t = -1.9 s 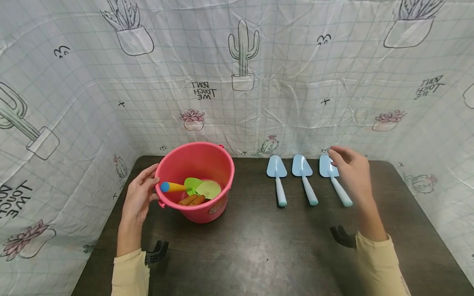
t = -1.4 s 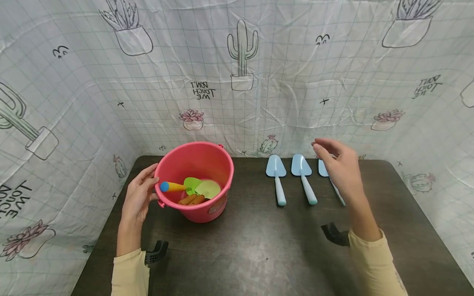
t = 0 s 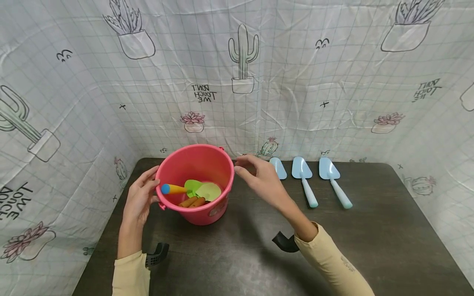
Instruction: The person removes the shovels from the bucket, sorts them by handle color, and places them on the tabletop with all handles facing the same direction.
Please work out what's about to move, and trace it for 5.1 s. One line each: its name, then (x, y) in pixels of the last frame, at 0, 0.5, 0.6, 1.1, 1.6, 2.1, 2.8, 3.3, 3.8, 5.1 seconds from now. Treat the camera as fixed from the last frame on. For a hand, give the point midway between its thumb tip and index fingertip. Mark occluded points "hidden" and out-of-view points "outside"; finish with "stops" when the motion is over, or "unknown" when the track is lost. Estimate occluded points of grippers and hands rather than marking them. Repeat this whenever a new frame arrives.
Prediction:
right hand: (243, 164) (232, 171) (230, 172) (226, 176) (220, 179) (209, 181) (208, 184) (208, 191) (208, 191) (206, 197)

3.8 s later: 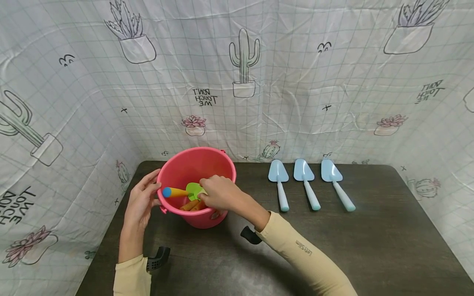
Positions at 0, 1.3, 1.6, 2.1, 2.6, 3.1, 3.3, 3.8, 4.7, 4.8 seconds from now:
right hand: (210, 195) (208, 201) (208, 203) (198, 203) (200, 206) (204, 206) (208, 205) (210, 205) (215, 197) (215, 198)

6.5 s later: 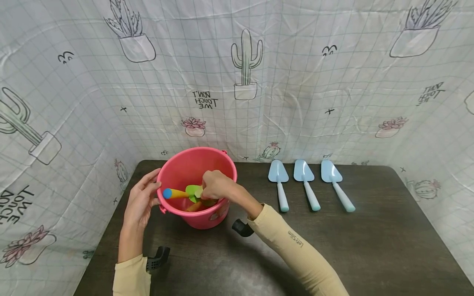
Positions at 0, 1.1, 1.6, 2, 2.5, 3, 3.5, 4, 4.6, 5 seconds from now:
light green shovel with wooden handle: (199, 193) (201, 193) (201, 192) (200, 190) (197, 184) (198, 175) (204, 169) (211, 167) (223, 163) (226, 161)
right hand: (215, 196) (213, 196) (215, 191) (212, 187) (211, 180) (216, 171) (226, 165) (235, 163) (243, 165) (244, 168)

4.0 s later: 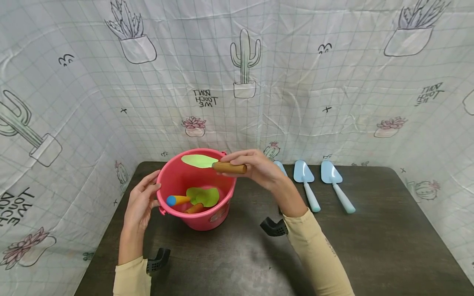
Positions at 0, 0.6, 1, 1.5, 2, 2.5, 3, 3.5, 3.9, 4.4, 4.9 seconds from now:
light green shovel with wooden handle: (212, 164) (223, 160) (227, 158) (239, 160) (248, 162) (258, 165) (266, 165) (269, 167) (273, 174) (278, 178) (283, 185)
right hand: (236, 160) (243, 162) (245, 165) (255, 167) (264, 169) (270, 171) (276, 171) (281, 172) (284, 178) (289, 183) (295, 189)

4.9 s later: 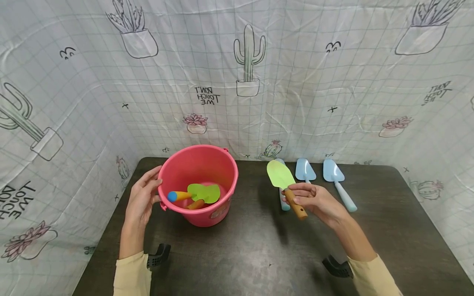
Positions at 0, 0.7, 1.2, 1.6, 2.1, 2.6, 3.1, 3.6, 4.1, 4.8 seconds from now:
light green shovel with wooden handle: (285, 187) (289, 205) (289, 217) (289, 227) (290, 234) (285, 232) (282, 235) (283, 235) (283, 235) (281, 239)
right hand: (297, 192) (301, 208) (298, 221) (299, 230) (299, 239) (294, 239) (291, 239) (291, 240) (291, 237) (291, 242)

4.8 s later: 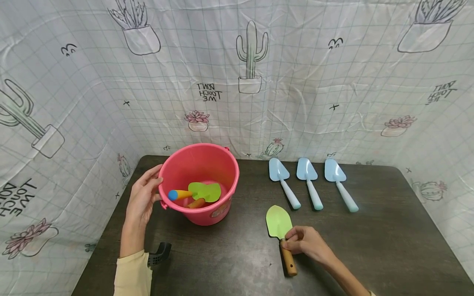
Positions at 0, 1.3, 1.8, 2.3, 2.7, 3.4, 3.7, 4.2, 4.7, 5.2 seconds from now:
right hand: (291, 240) (301, 210) (304, 190) (296, 179) (287, 172) (273, 163) (267, 162) (255, 163) (243, 167) (235, 169)

